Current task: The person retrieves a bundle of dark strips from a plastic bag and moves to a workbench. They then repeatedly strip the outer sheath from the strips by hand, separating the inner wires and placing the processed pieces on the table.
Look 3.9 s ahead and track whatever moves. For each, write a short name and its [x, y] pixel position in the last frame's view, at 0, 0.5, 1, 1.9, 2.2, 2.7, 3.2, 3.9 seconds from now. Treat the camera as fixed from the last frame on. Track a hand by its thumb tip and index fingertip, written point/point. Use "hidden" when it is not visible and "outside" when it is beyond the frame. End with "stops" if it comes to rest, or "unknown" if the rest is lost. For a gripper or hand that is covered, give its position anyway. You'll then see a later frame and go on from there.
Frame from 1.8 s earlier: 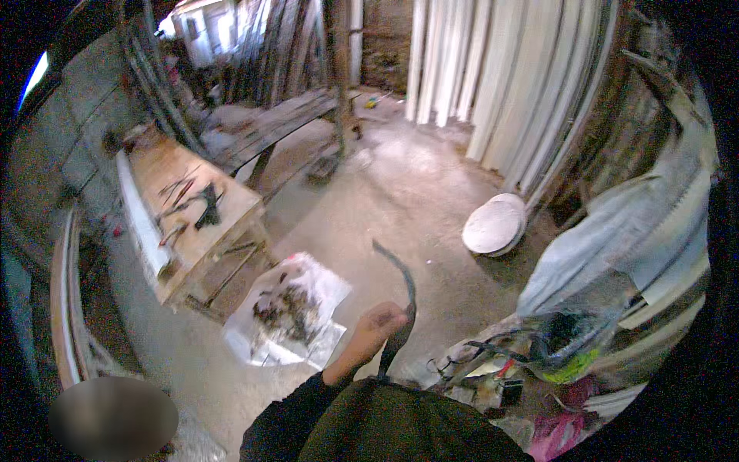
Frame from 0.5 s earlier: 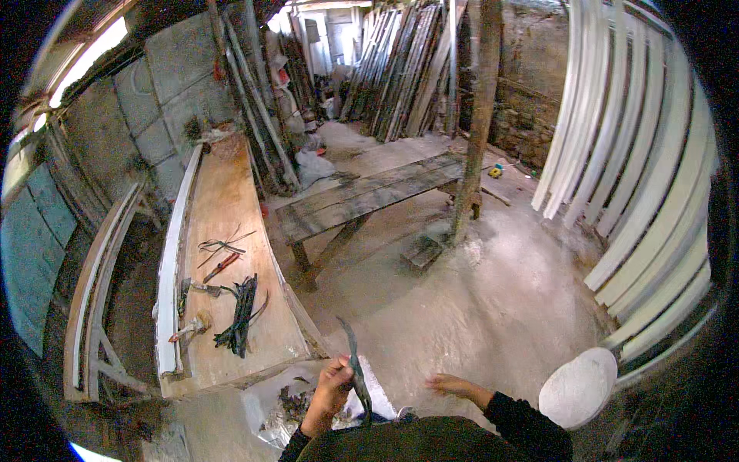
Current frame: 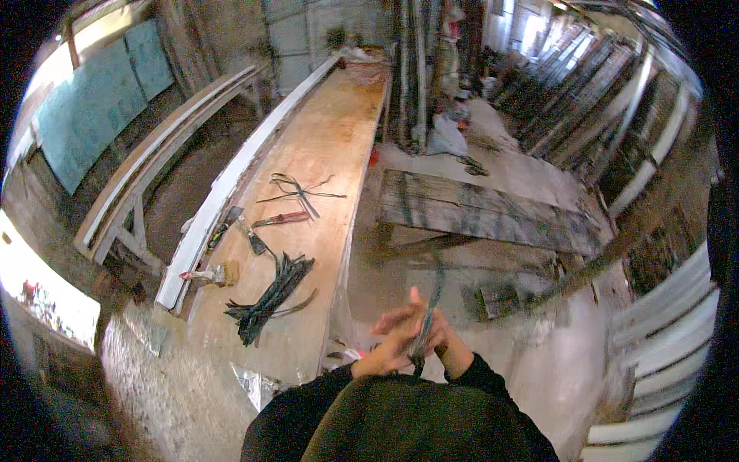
long dark plastic strip: [428, 321] [375, 213] [337, 193] [298, 188] [291, 183] [298, 177] stops
left hand: [394, 306]/[407, 301] [362, 199]/[366, 205] [312, 192]/[317, 189] [298, 189]/[296, 192] [294, 185]/[292, 189] [304, 178]/[300, 181] [308, 177]/[303, 183] [299, 182]/[296, 187]
right hand: [410, 315]/[393, 314] [385, 176]/[360, 195] [350, 171]/[344, 207] [302, 183]/[304, 187] [299, 179]/[299, 180] [308, 179]/[303, 178] [309, 175]/[307, 176] [306, 177]/[303, 181]

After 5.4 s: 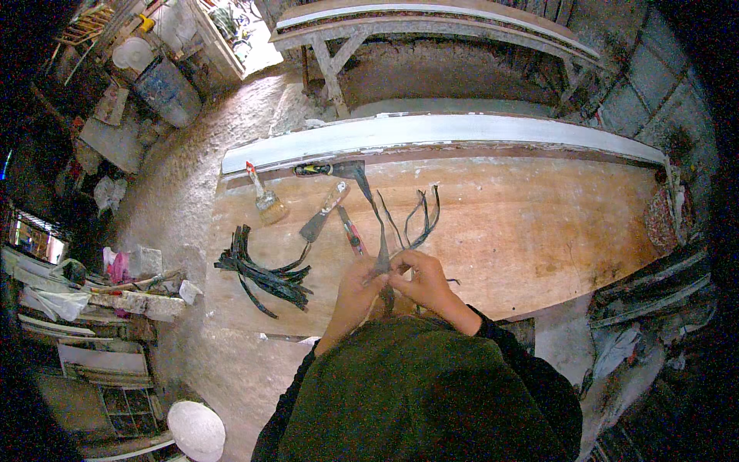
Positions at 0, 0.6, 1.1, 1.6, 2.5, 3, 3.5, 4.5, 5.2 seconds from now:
long dark plastic strip: [383, 266] [235, 293] [333, 265] [375, 267] [380, 267] [384, 269] [230, 287] [381, 265] [386, 266]
thin dark plastic strand: hidden [441, 241] [421, 244] [426, 233] [426, 233] [426, 233] hidden hidden hidden
left hand: [389, 276]/[388, 271] [209, 288]/[216, 280] [338, 272]/[337, 264] [377, 279]/[374, 273] [378, 282]/[376, 276] [382, 284]/[382, 274] [212, 291]/[216, 273] [376, 275]/[377, 271] [382, 277]/[380, 272]
right hand: [391, 276]/[394, 268] [442, 244]/[446, 245] [416, 254]/[417, 244] [382, 284]/[385, 278] [386, 282]/[391, 276] [386, 281]/[394, 274] [424, 257]/[433, 257] [386, 279]/[389, 276] [387, 280]/[395, 275]

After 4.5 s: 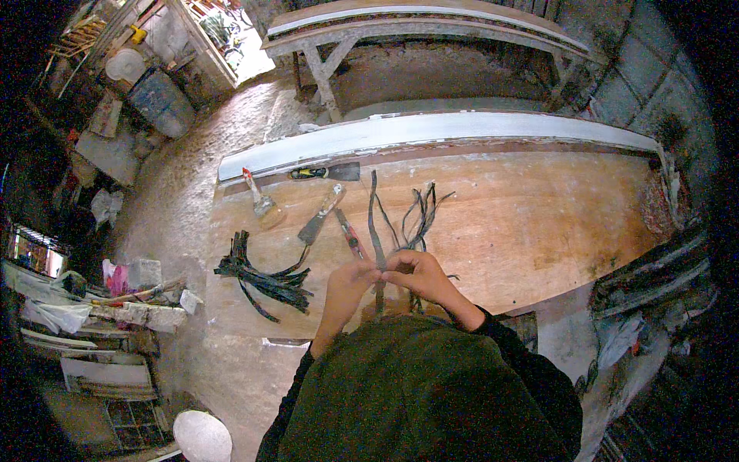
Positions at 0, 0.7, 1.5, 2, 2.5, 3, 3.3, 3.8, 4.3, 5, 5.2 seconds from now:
long dark plastic strip: [380, 263] [385, 264] [210, 290] [294, 267] [393, 271] [452, 213] [454, 234] [423, 229] [431, 241] [411, 237] hidden
folded dark plastic strip: [255, 305] [255, 305] [255, 305] [255, 305] [255, 305] [255, 305] [255, 305] [243, 288] [231, 300] [240, 295] [295, 270]
left hand: [376, 274]/[376, 270] [381, 275]/[379, 271] [203, 292]/[211, 286] [292, 275]/[294, 267] [379, 289]/[384, 276] [344, 309]/[350, 303] [279, 295]/[276, 290] [251, 284]/[249, 286] [232, 297]/[235, 293] [244, 286]/[246, 291] [303, 270]/[305, 272]
right hand: [385, 277]/[388, 274] [386, 278]/[394, 273] [430, 253]/[438, 253] [424, 246]/[430, 238] [403, 276]/[400, 251] [453, 218]/[454, 220] [455, 235]/[460, 235] [423, 234]/[431, 233] [437, 247]/[437, 248] [407, 231]/[405, 211] [381, 261]/[375, 249]

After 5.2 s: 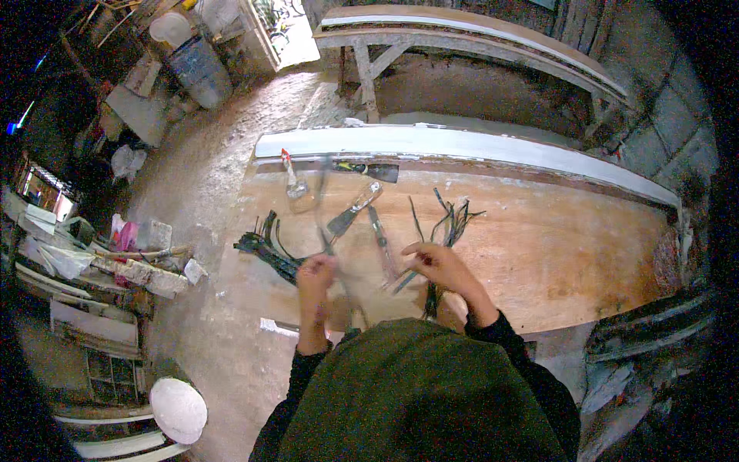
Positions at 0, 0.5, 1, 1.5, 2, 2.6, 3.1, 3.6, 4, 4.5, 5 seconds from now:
folded dark plastic strip: [331, 256] [415, 259] [406, 266] [408, 269] [411, 266] [410, 258] [418, 248] [421, 262] [418, 260] stops
left hand: [331, 260]/[331, 262] [404, 274]/[402, 277] [392, 268]/[393, 268] [391, 270]/[394, 271] [393, 267]/[394, 268] [398, 261]/[396, 259] [399, 250]/[396, 247] [399, 260]/[401, 254] [400, 266]/[401, 261] stops
right hand: [411, 264]/[406, 252] [407, 266]/[409, 262] [404, 276]/[406, 277] [407, 277]/[405, 278] [406, 278]/[406, 267] [407, 272]/[409, 259] [410, 258]/[410, 249] [414, 265]/[412, 259] [410, 273]/[412, 263] [411, 276]/[411, 268] [413, 279]/[414, 268]

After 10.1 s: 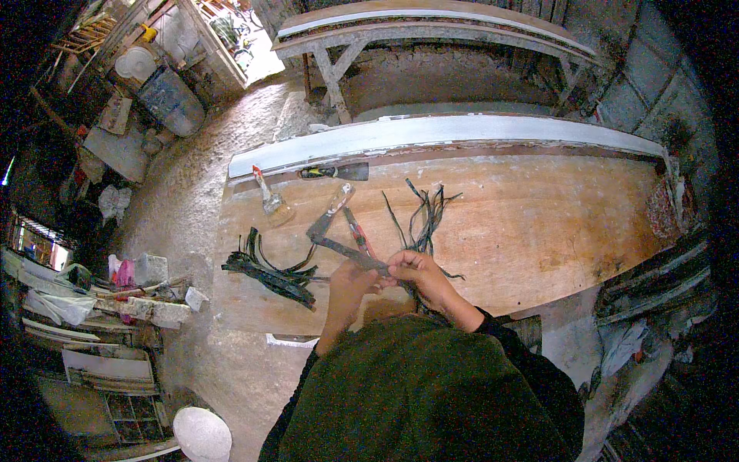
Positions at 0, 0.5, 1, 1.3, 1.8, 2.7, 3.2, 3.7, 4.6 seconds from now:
left hand: [373, 270]/[373, 266] [369, 268]/[370, 267] [379, 276]/[376, 271] [382, 275]/[380, 269] [381, 278]/[380, 273] [379, 268]/[378, 260] [387, 273]/[379, 259] [380, 270]/[374, 263] [389, 275]/[381, 257]

